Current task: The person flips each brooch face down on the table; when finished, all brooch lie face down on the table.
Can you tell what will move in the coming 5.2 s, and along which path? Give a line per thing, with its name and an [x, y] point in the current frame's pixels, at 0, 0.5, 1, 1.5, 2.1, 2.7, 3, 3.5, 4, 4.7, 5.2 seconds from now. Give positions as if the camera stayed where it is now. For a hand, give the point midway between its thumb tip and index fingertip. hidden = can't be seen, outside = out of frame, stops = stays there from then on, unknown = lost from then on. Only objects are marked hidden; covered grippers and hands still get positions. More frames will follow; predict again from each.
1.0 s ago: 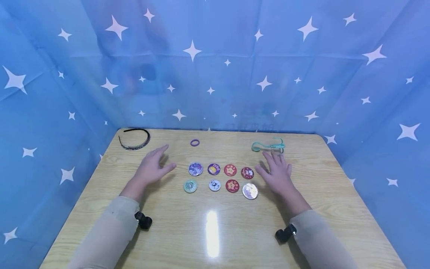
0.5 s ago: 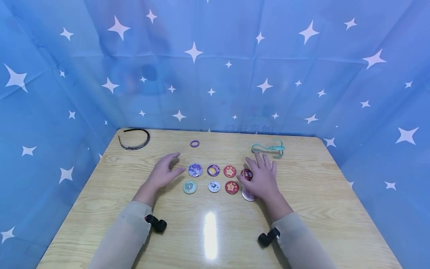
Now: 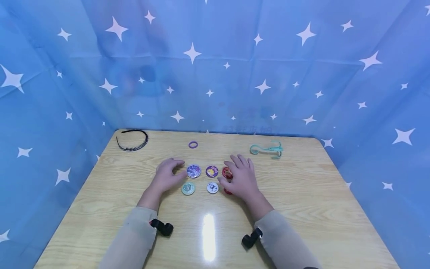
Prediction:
right hand: [227, 171] [207, 173] [201, 171] stops

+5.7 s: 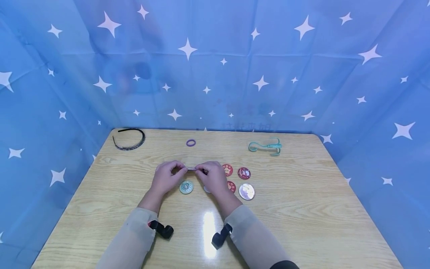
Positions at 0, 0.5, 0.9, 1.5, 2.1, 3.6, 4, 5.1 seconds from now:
left hand: [191, 169] [192, 170] [192, 172] [193, 174] [192, 172] [213, 167] stops
right hand: [200, 170] [197, 171] [196, 172] [197, 174] [199, 170] [218, 169] stops

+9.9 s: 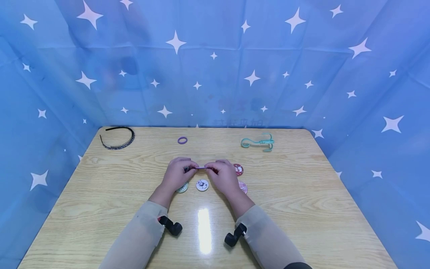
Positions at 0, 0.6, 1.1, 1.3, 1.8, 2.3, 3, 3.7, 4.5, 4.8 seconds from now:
left hand: [203, 169] [205, 170] [205, 171] [205, 172] [204, 171] [204, 171] [205, 171] [224, 163] [223, 167] [224, 168]
right hand: [211, 167] [211, 168] [208, 170] [207, 170] [207, 171] [208, 171] [216, 166] [231, 168] stops

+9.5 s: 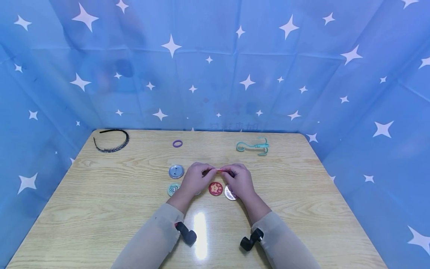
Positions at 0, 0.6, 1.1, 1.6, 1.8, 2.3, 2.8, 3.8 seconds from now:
right hand: [226, 171] [226, 172] [224, 175] [224, 176] [224, 176] [224, 177] [224, 175] [243, 172]

